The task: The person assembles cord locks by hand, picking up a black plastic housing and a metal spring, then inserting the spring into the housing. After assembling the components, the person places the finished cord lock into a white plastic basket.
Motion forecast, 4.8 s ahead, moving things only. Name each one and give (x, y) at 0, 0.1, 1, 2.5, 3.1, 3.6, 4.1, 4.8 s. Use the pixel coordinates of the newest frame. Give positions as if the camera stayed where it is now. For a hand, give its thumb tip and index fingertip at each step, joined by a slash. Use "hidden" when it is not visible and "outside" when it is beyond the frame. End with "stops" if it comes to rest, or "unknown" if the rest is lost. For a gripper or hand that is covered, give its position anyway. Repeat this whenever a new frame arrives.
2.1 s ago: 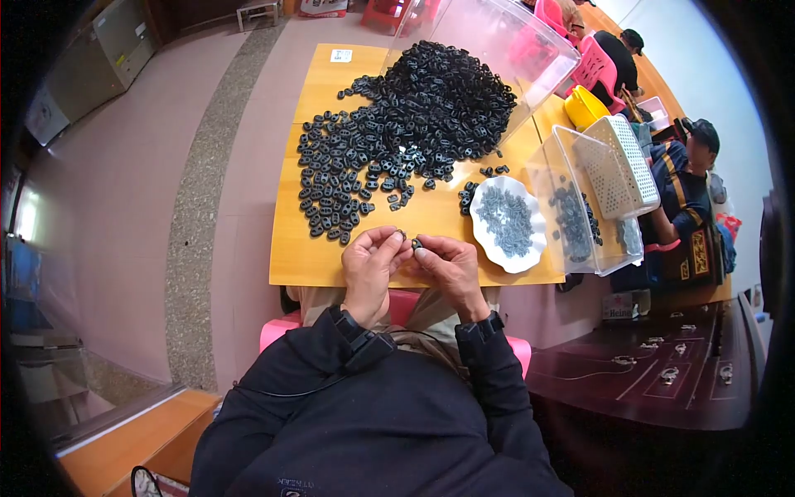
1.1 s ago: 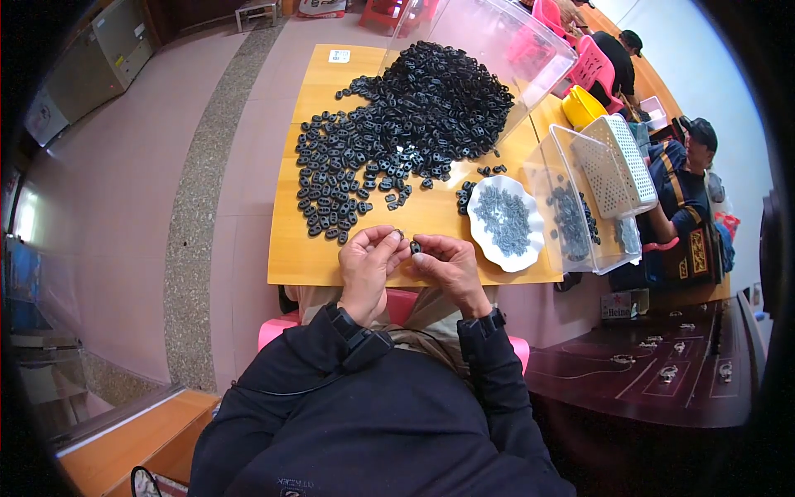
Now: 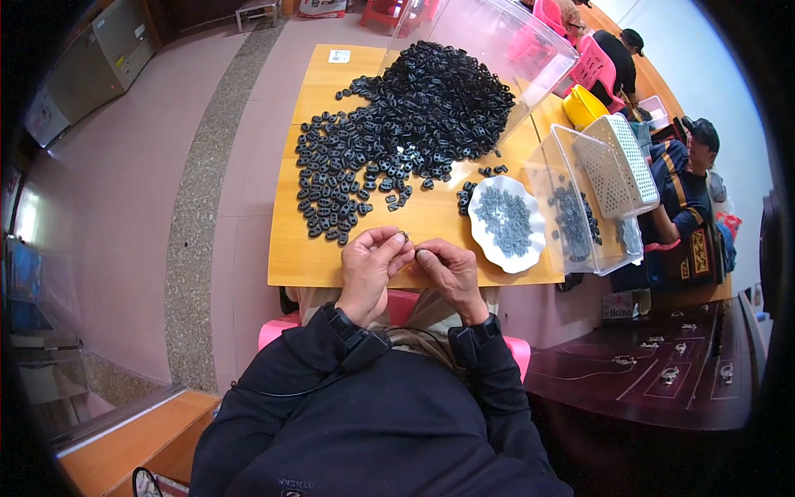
small grey spring insert: (405, 236) (405, 236) (410, 241) (415, 248) stops
left hand: (397, 236)/(395, 232) (398, 236)/(396, 232) (403, 241)/(404, 237) (410, 246)/(413, 243) stops
right hand: (420, 257)/(415, 249) (420, 255)/(416, 247) (428, 252)/(422, 236) (430, 255)/(425, 235) (430, 254)/(426, 235) (429, 256)/(424, 238) stops

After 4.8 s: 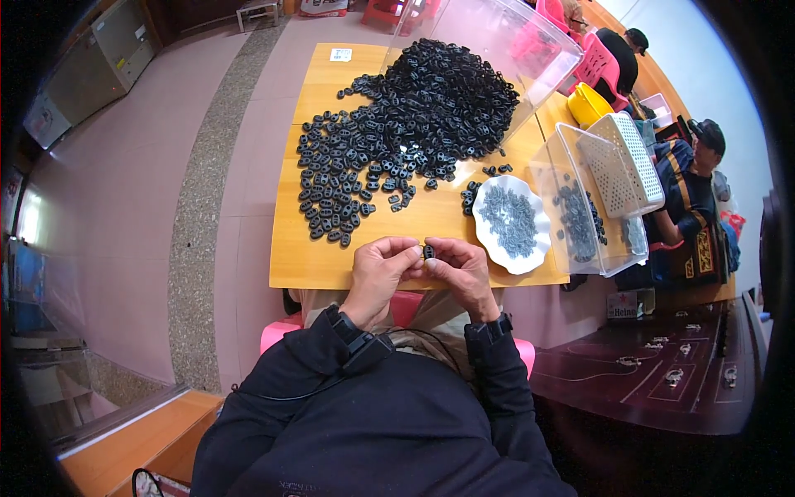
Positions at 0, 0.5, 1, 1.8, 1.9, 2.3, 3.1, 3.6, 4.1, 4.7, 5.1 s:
black plastic cord lock housing: (429, 251) (430, 251) (430, 251) (436, 257) (439, 257) (485, 243) hidden hidden hidden hidden hidden
left hand: (415, 248)/(417, 246) (418, 250)/(421, 247) (419, 251)/(421, 248) (426, 257)/(430, 258) (428, 256)/(432, 258) (430, 258)/(433, 262) (421, 250)/(425, 251) (415, 244)/(418, 242) (413, 242)/(416, 241) (422, 251)/(427, 250) (424, 250)/(426, 250)
right hand: (428, 262)/(425, 242) (431, 261)/(427, 242) (431, 264)/(429, 242) (435, 268)/(431, 247) (437, 267)/(433, 247) (483, 255)/(487, 234) (428, 211)/(427, 196) (419, 204)/(421, 200) (436, 210)/(436, 207) (450, 254)/(448, 245) (498, 232)/(500, 227)

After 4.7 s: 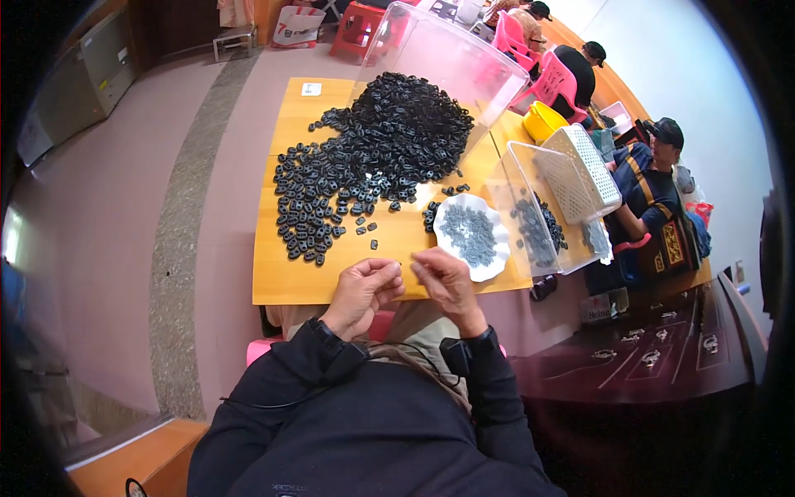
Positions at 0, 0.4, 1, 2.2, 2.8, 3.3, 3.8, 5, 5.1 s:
small grey spring insert: hidden hidden hidden hidden (468, 237) (420, 267) (411, 276) stops
left hand: (391, 265)/(396, 265) (393, 265)/(395, 265) (397, 270)/(398, 265) (400, 276)/(400, 272) (401, 276)/(401, 272) (406, 277)/(410, 274) (404, 276)/(410, 278) stops
right hand: (416, 267)/(415, 259) (461, 246)/(463, 242) (459, 242)/(462, 240) (457, 238)/(459, 235) (470, 236)/(471, 235) (423, 269)/(424, 267) (414, 279)/(413, 275) stops

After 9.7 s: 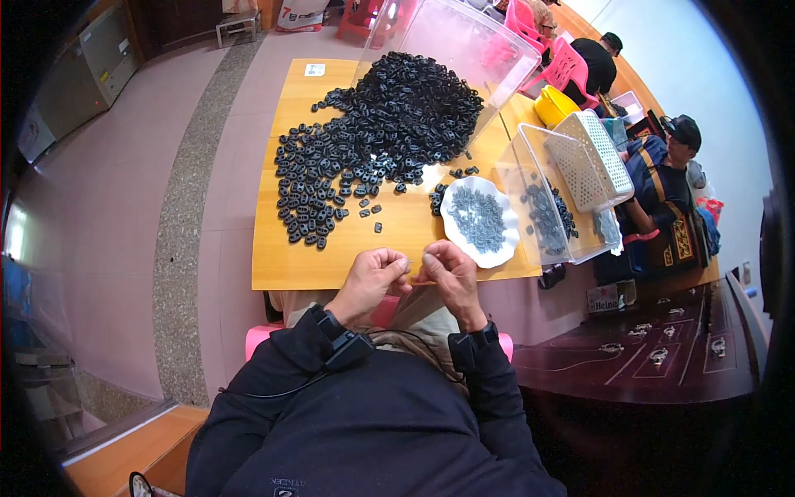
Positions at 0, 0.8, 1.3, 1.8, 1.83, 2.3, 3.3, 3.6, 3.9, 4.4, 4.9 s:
small grey spring insert: hidden (406, 254) (403, 257) (403, 258) (403, 258) (405, 259) (405, 258) (404, 258) (405, 260) (404, 256) (385, 240)
left hand: (406, 260)/(410, 266) (401, 255)/(406, 262) (398, 258)/(403, 250) (397, 258)/(399, 252) (397, 258)/(399, 252) (398, 259)/(400, 254) (399, 258)/(400, 254) (400, 259)/(401, 254) (400, 262)/(402, 257) (399, 258)/(401, 253) (378, 242)/(382, 236)
right hand: (426, 255)/(425, 255) (412, 260)/(408, 256) (417, 257)/(411, 255) (413, 259)/(409, 259) (413, 259)/(409, 258) (411, 261)/(408, 261) (411, 259)/(407, 260) (411, 260)/(407, 263) (411, 261)/(407, 265) (412, 255)/(404, 259) (404, 221)/(398, 224)

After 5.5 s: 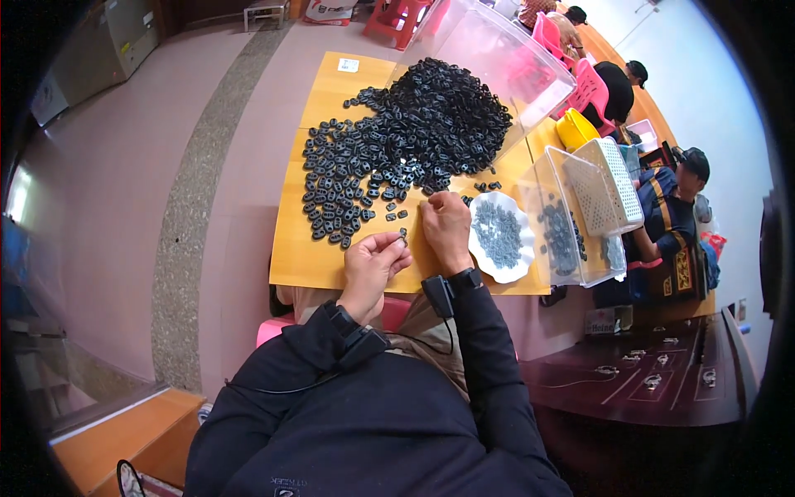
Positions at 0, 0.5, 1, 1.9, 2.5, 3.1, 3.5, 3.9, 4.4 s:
small grey spring insert: (404, 241) (403, 240) (403, 241) (409, 250) (410, 251) stops
black plastic cord lock housing: (427, 194) (425, 196) (425, 242) (430, 247) (439, 244) (425, 253) (424, 252) (428, 255) (431, 253)
right hand: (426, 203)/(431, 197) (427, 203)/(429, 200) (429, 245)/(422, 231) (429, 256)/(424, 242) (441, 246)/(434, 238) (422, 262)/(421, 247) (420, 262)/(421, 247) (423, 263)/(422, 250) (427, 262)/(424, 245)

